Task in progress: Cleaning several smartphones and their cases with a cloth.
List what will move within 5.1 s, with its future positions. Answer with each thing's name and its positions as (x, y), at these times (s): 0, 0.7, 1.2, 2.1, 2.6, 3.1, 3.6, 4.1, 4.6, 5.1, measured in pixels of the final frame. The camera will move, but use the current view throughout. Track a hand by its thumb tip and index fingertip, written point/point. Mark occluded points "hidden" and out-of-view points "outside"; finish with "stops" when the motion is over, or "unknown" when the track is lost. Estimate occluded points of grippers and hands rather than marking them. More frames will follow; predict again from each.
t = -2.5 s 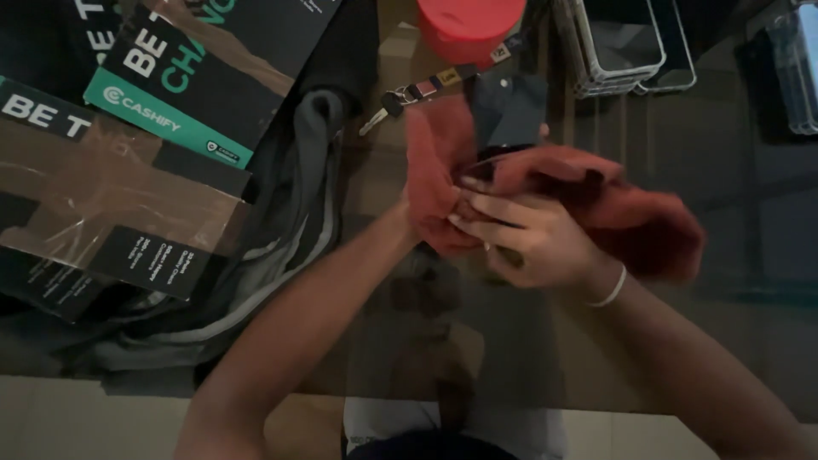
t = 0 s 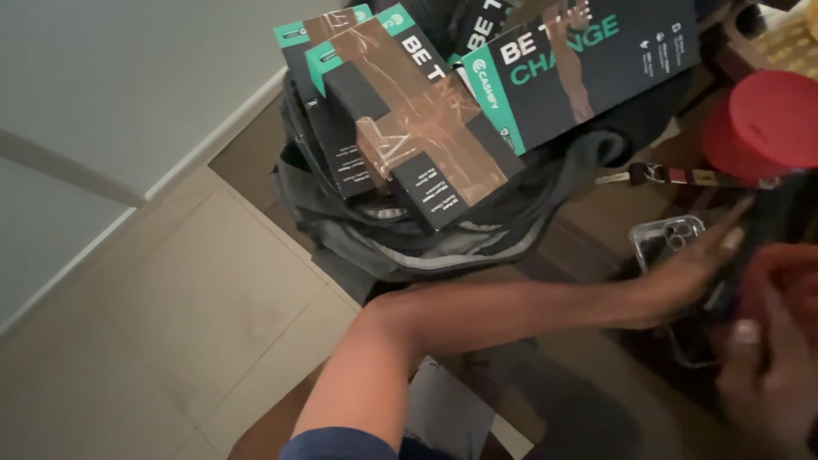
red cloth: (782, 287) outside outside outside outside outside outside outside outside (810, 332)
dark smartphone: (748, 249) (722, 302) outside outside (813, 372) outside stops
clear phone case: (677, 284) (677, 284) (677, 284) (677, 284) (684, 294) (694, 301) (707, 253) (715, 263) (724, 273) (650, 254)
left hand: (736, 240)/(749, 206) (705, 258)/(744, 284) (727, 376)/(782, 316) (659, 239)/(654, 204) (649, 227)/(656, 213) (690, 243)/(711, 232) (682, 206)/(752, 230) (677, 204)/(751, 235) (679, 209)/(741, 223) (654, 209)/(673, 238)
right hand: (748, 320)/(767, 279) (763, 296)/(786, 268) outside outside (811, 327)/outside outside (677, 320)/(686, 289) (678, 346)/(687, 315) (670, 347)/(677, 320) (781, 380)/(771, 365)

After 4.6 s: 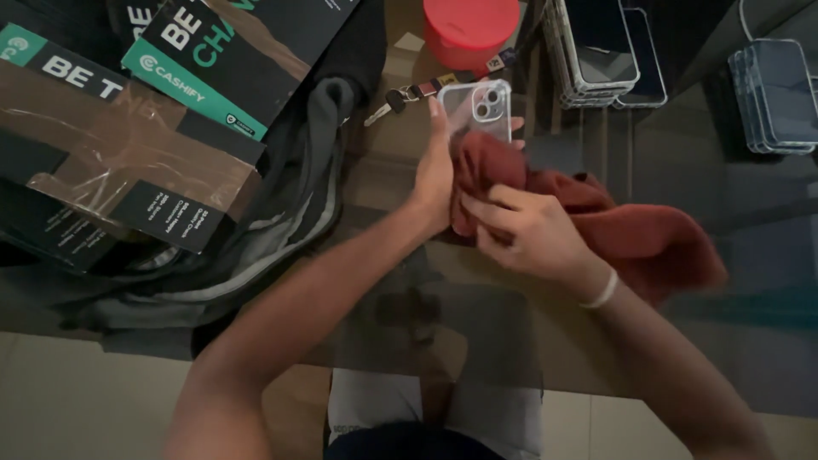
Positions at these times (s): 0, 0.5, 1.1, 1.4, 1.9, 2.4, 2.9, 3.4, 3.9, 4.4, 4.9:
red cloth: (588, 217) (551, 162) (592, 211) (581, 207) (631, 220) (632, 208) (679, 211) (759, 246) stops
dark smartphone: (582, 206) (582, 206) (582, 206) (582, 206) (582, 206) (582, 206) (582, 206) (582, 206) (564, 187) (549, 167) (575, 144)
clear phone case: (479, 147) (429, 157) (488, 250) (516, 214) (495, 242) (512, 144) (537, 157) (469, 143) (462, 147) (527, 165) (554, 143)
left hand: (430, 105)/(483, 91) (421, 112)/(450, 129) (531, 217)/(542, 205) (507, 208)/(508, 195) (529, 203)/(538, 192) (488, 153)/(508, 127) (494, 135)/(514, 124) (466, 125)/(486, 117) (434, 107)/(487, 109) (509, 148)/(505, 115) (522, 199)/(535, 125)
right hand: (483, 227)/(477, 201) (550, 211)/(539, 204) (503, 213)/(511, 188) (479, 249)/(481, 244) (542, 201)/(550, 177) (529, 172)/(518, 125) (608, 126)/(613, 82) (535, 190)/(587, 138) (537, 173)/(563, 122) (537, 161)/(549, 115) (555, 145)/(577, 101)

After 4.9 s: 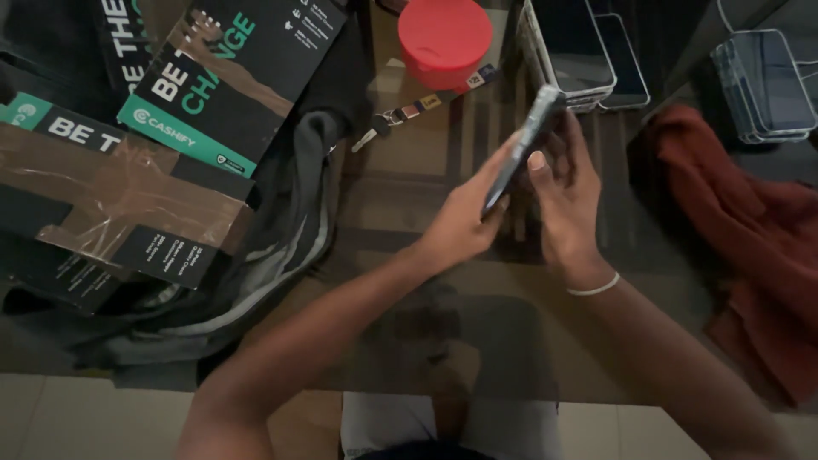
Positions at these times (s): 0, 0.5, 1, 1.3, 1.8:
dark smartphone: (521, 153) (503, 170) (480, 161) (487, 185) (479, 171)
clear phone case: (521, 153) (505, 165) (488, 154) (495, 178) (488, 163)
left hand: (508, 208)/(513, 137) (457, 135)/(469, 109) (442, 127)/(451, 129) (444, 128)/(458, 120) (444, 124)/(462, 126)
right hand: (533, 155)/(554, 111) (530, 162)/(520, 138) (518, 171)/(511, 156) (545, 155)/(534, 146) (507, 198)/(520, 123)

